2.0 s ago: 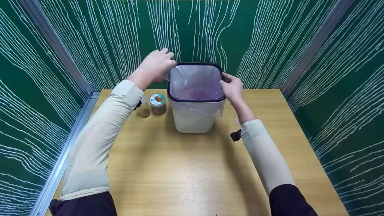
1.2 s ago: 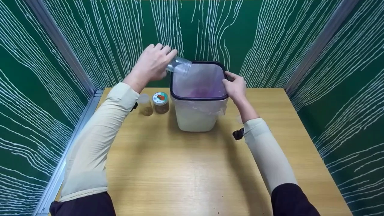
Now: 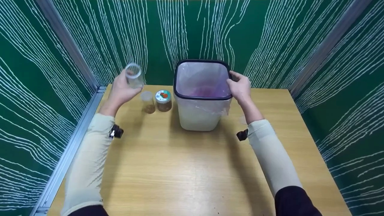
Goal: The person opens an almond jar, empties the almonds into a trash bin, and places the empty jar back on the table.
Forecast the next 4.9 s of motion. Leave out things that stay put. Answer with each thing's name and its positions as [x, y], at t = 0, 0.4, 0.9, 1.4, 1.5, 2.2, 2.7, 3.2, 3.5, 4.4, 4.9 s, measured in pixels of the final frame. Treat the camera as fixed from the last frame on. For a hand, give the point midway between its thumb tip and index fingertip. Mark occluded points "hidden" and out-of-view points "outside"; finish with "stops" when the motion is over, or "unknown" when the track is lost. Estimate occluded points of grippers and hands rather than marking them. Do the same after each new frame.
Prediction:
clear plastic jar: [134, 77] [125, 99] [124, 111] [127, 117] [127, 118] [127, 121] stops
left hand: [145, 79] [136, 99] [135, 110] [137, 117] [138, 119] [138, 121] [134, 129] [156, 135] [168, 126] [152, 102] [156, 102]
right hand: [237, 73] [240, 73] [252, 84] [246, 103] [245, 106] [237, 122] [230, 129] [214, 131] [208, 129] [195, 132] [191, 133]

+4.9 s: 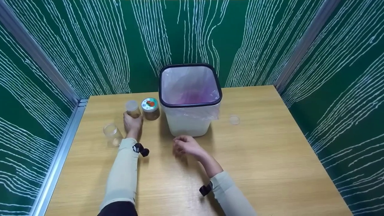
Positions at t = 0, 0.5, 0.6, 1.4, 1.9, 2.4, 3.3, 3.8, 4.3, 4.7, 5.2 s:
clear almond jar: [133, 111] [132, 112] [132, 112] [141, 129] [156, 143] [168, 147] [174, 151] [178, 151] [181, 152] stops
translucent white jar lid: [131, 106] [129, 106] [131, 106] [140, 122] [156, 136] [170, 141] [180, 145] [186, 147] [190, 148] [191, 148] [193, 147]
left hand: [142, 112] [142, 112] [143, 113] [152, 129] [166, 143] [178, 149] [184, 151] [187, 151] [189, 152] stops
right hand: [182, 141] [182, 142] [183, 143] [190, 144] [199, 140] [200, 141] [201, 138] [198, 139] [197, 144] [197, 146] [199, 143]

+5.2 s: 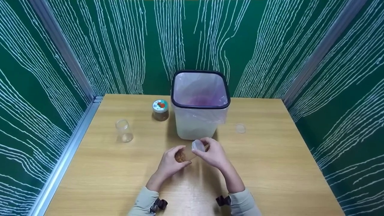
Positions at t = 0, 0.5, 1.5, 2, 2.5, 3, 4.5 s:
translucent white jar lid: [198, 147] [199, 149] [200, 153] [198, 153] [201, 152] stops
right hand: [204, 145] [204, 148] [204, 151] [207, 145] [210, 146] [208, 150] [207, 153]

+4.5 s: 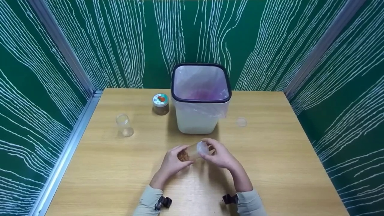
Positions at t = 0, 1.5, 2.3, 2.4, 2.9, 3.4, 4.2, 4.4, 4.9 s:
clear almond jar: [191, 152] [191, 154] [192, 154] [192, 154] [192, 154] [192, 155] [193, 158] stops
translucent white jar lid: [203, 148] [203, 151] [205, 151] [205, 151] [204, 152] [204, 152] [216, 153] [222, 151] [230, 143]
left hand: [199, 153] [198, 154] [199, 154] [199, 154] [199, 155] [198, 156] [199, 158] stops
right hand: [208, 147] [209, 150] [213, 150] [213, 151] [211, 150] [209, 149] [223, 151] [229, 149] [238, 141]

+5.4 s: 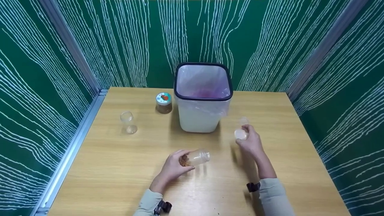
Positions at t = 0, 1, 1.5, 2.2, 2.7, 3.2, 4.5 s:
clear almond jar: [195, 158] [198, 163] [198, 163] [197, 164] [197, 164] [198, 166] [199, 161]
translucent white jar lid: [240, 134] [251, 129] [253, 128] [253, 128] [253, 128] [253, 129] hidden
left hand: [201, 159] [203, 163] [204, 163] [202, 164] [203, 164] [203, 166] [204, 161]
right hand: [248, 132] [260, 127] [262, 125] [262, 125] [262, 125] [262, 113] [238, 72]

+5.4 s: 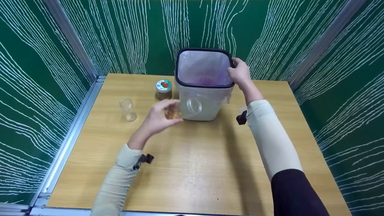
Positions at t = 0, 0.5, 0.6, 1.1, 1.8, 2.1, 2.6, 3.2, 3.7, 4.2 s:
clear almond jar: [183, 109] [178, 72] [179, 67] [176, 49] [179, 55] [179, 59] [178, 60] stops
left hand: [189, 111] [183, 75] [183, 70] [180, 52] [182, 55] [182, 59] [180, 60] stops

